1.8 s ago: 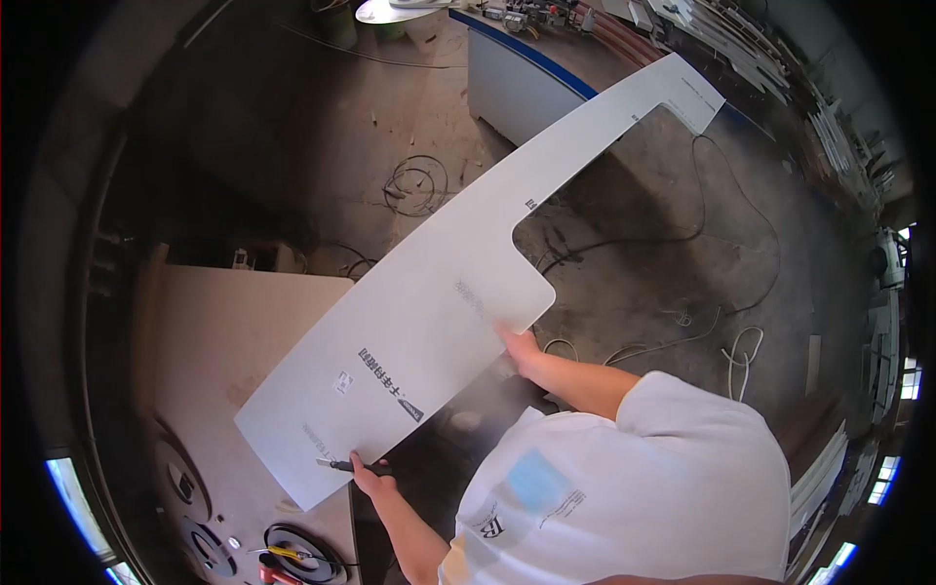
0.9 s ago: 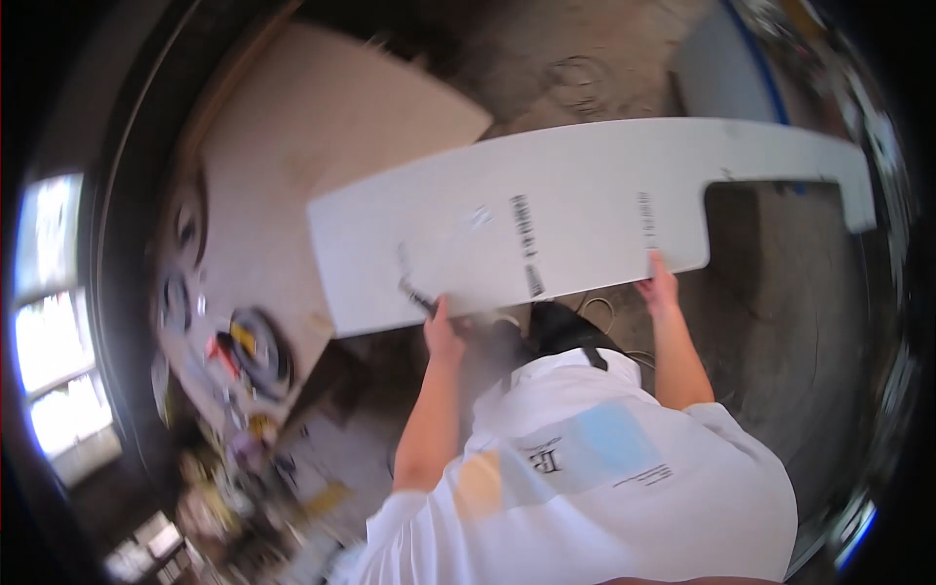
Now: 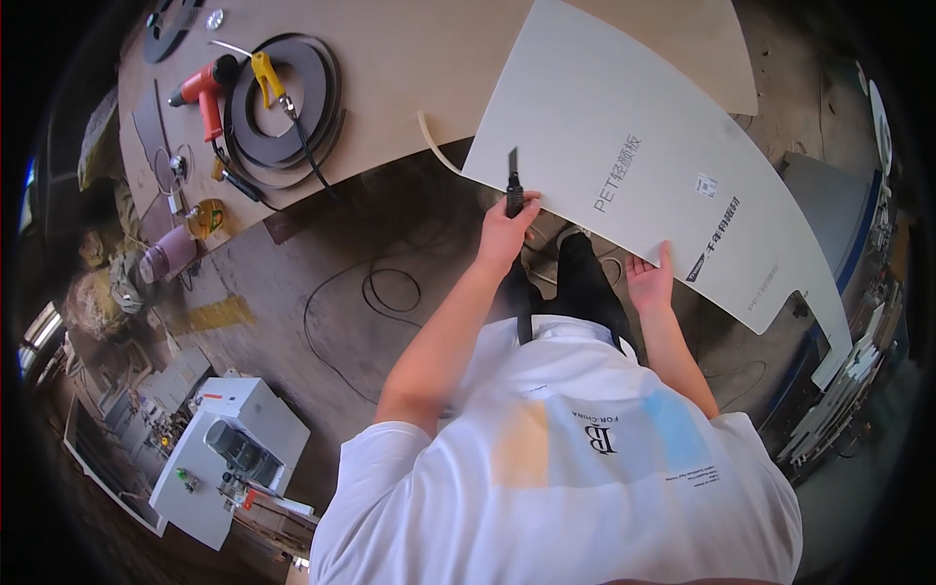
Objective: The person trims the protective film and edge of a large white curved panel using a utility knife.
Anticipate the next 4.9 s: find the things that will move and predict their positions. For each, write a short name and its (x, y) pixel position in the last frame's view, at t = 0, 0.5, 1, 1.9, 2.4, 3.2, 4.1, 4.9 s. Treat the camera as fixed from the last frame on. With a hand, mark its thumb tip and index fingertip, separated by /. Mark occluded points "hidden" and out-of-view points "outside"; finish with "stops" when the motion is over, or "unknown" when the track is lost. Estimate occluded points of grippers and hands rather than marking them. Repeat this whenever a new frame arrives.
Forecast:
large white curved panel: (687, 175) (665, 176) (651, 164) (646, 166) (639, 152) (657, 174) (634, 162) (614, 171)
black utility knife: (515, 192) (451, 211) (463, 208) (466, 207) (438, 213) (578, 311) (441, 198) (451, 193)
left hand: (538, 203)/(538, 196) (449, 223)/(450, 227) (461, 222)/(464, 238) (465, 215)/(461, 238) (441, 221)/(447, 226) (582, 328)/(570, 306) (442, 205)/(444, 220) (450, 201)/(433, 213)
right hand: (669, 241)/(650, 239) (611, 225)/(588, 225) (575, 212)/(554, 215) (579, 215)/(560, 221) (556, 229)/(543, 245) (590, 277)/(596, 285) (642, 139)/(672, 75) (644, 151)/(684, 82)

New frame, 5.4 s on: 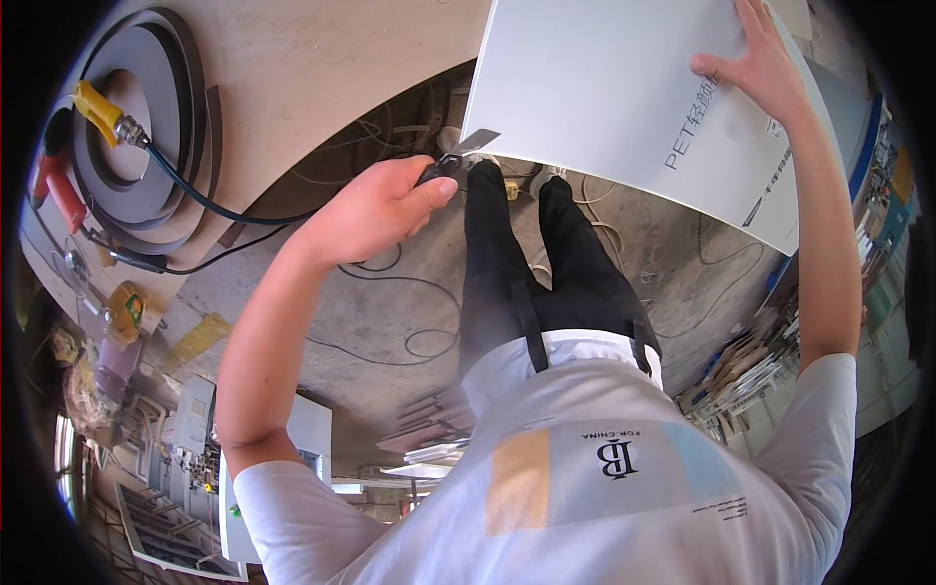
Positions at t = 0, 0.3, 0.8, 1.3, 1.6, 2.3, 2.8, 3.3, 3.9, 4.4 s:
large white curved panel: (665, 95) (668, 102) (664, 113) (669, 126) (682, 134) (717, 155) (734, 169) (708, 152) (700, 159) (699, 158)
black utility knife: (446, 165) (493, 172) (541, 185) (587, 194) (613, 201) (679, 222) (696, 255) (642, 249) (693, 220) (694, 220)
left hand: (451, 183)/(427, 204) (502, 192)/(473, 211) (552, 202)/(517, 219) (593, 212)/(565, 224) (621, 215)/(591, 229) (684, 235)/(657, 241) (697, 263)/(674, 263) (650, 257)/(642, 264) (697, 230)/(682, 243) (699, 229)/(679, 244)
right hand: (703, 70)/outside (702, 69)/outside (695, 64)/outside (690, 59)/outside (685, 57)/outside (676, 47)/outside (713, 65)/outside (798, 184)/(827, 147) (798, 177)/(829, 144) (797, 175)/(827, 142)

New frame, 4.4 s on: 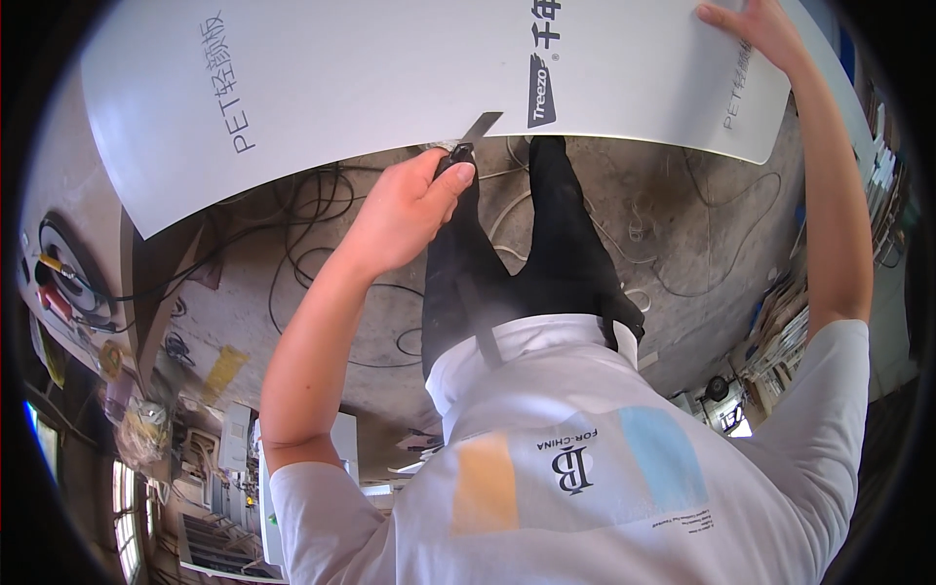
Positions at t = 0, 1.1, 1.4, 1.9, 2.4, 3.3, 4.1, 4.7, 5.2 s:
large white curved panel: (512, 61) (514, 63) hidden hidden hidden (508, 62) (530, 59) (564, 54) (602, 48)
black utility knife: (459, 154) (462, 155) (463, 155) (468, 153) (480, 152) (520, 151) (573, 151) (624, 154) (666, 160)
left hand: (467, 165)/(450, 197) (471, 165)/(453, 195) (469, 166)/(455, 192) (477, 165)/(449, 196) (491, 165)/(461, 194) (534, 166)/(506, 192) (584, 169)/(551, 191) (639, 164)/(607, 185) (680, 171)/(656, 177)

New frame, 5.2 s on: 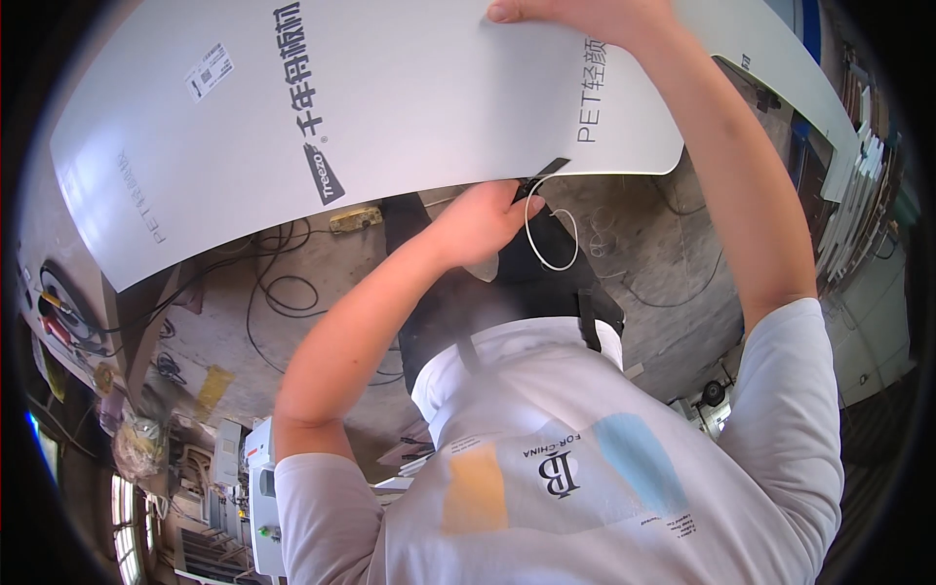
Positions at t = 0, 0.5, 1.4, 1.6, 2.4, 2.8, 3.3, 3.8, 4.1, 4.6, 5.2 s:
large white curved panel: (417, 91) (443, 80) (497, 80) (524, 72) (583, 59) (581, 21) (578, 28) (575, 35) (569, 47) (565, 56) (569, 64)
black utility knife: (528, 187) (570, 187) (629, 184) (638, 185) (638, 180) (648, 175) (655, 171) (668, 153) (671, 138) (675, 110) (675, 93)
left hand: (542, 197)/(521, 207) (581, 202)/(554, 216) (639, 194)/(615, 211) (649, 196)/(627, 211) (654, 185)/(655, 199) (663, 183)/(664, 197) (671, 176)/(676, 190) (682, 151)/(690, 161) (687, 133)/(694, 145) (689, 105)/(697, 121) (691, 91)/(697, 107)

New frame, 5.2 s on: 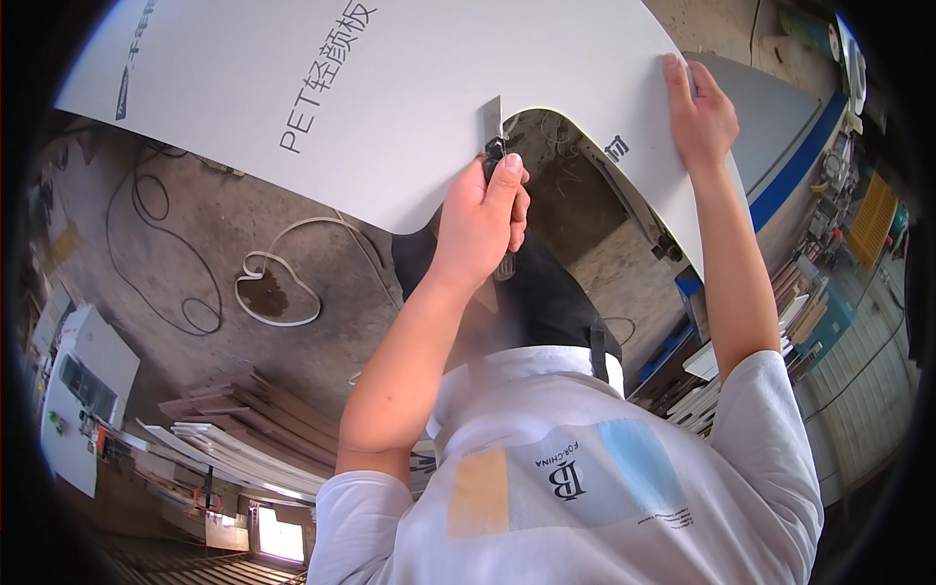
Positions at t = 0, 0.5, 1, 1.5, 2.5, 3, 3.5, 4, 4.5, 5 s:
large white curved panel: (417, 88) (429, 77) (441, 67) (450, 56) (510, 50) (459, 66) (454, 72) (482, 60) (520, 64) (597, 89)
black utility knife: (496, 152) (500, 145) (499, 143) (508, 144) (527, 149) (534, 155) (548, 163) (562, 169) (578, 184) (596, 202)
left hand: (516, 155)/(522, 183) (520, 149)/(524, 180) (517, 147)/(518, 180) (529, 151)/(524, 185) (540, 161)/(523, 189) (546, 169)/(525, 193) (555, 176)/(525, 194) (571, 184)/(538, 197) (590, 203)/(555, 211) (604, 219)/(573, 226)
right hand: (666, 59)/(679, 65) (660, 61)/(675, 67) (653, 61)/(670, 66) (657, 66)/(671, 68) (660, 67)/(674, 77) (710, 168)/(717, 153) (719, 203)/(726, 196) (714, 201)/(722, 192) (711, 198)/(720, 188) (713, 191)/(723, 194)

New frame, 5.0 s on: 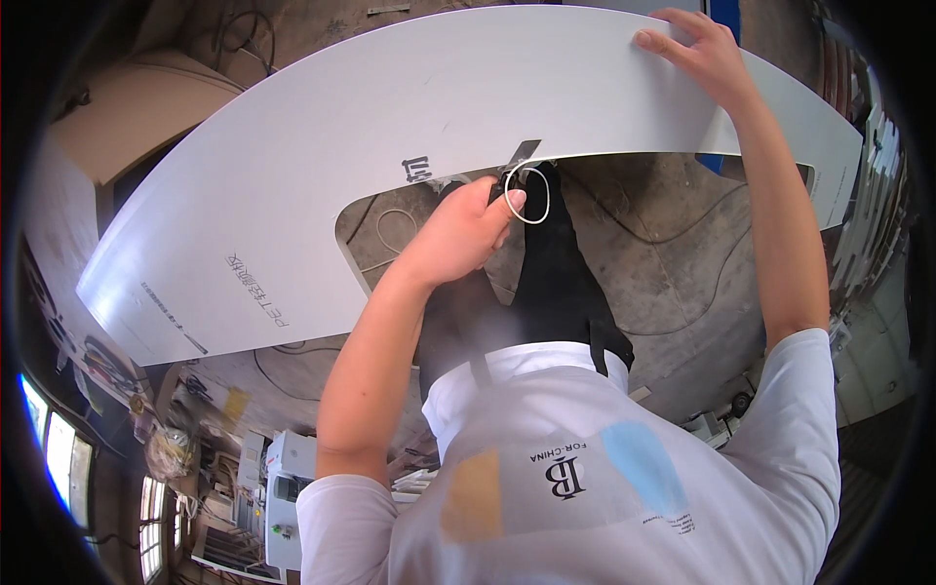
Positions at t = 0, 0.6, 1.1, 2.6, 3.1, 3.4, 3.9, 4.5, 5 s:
large white curved panel: (366, 139) (441, 109) (541, 93) (598, 97) stops
black utility knife: (503, 183) (602, 175) (646, 163) (591, 196) (599, 171) stops
left hand: (522, 192)/(499, 221) (612, 184)/(588, 204) (659, 173)/(640, 192) (601, 201)/(602, 206) (607, 185)/(607, 194) stops
right hand: (643, 35)/(667, 23) (626, 40)/(658, 32) (614, 37)/(632, 20) (632, 219)/(616, 204) (611, 156)/(595, 172) stops

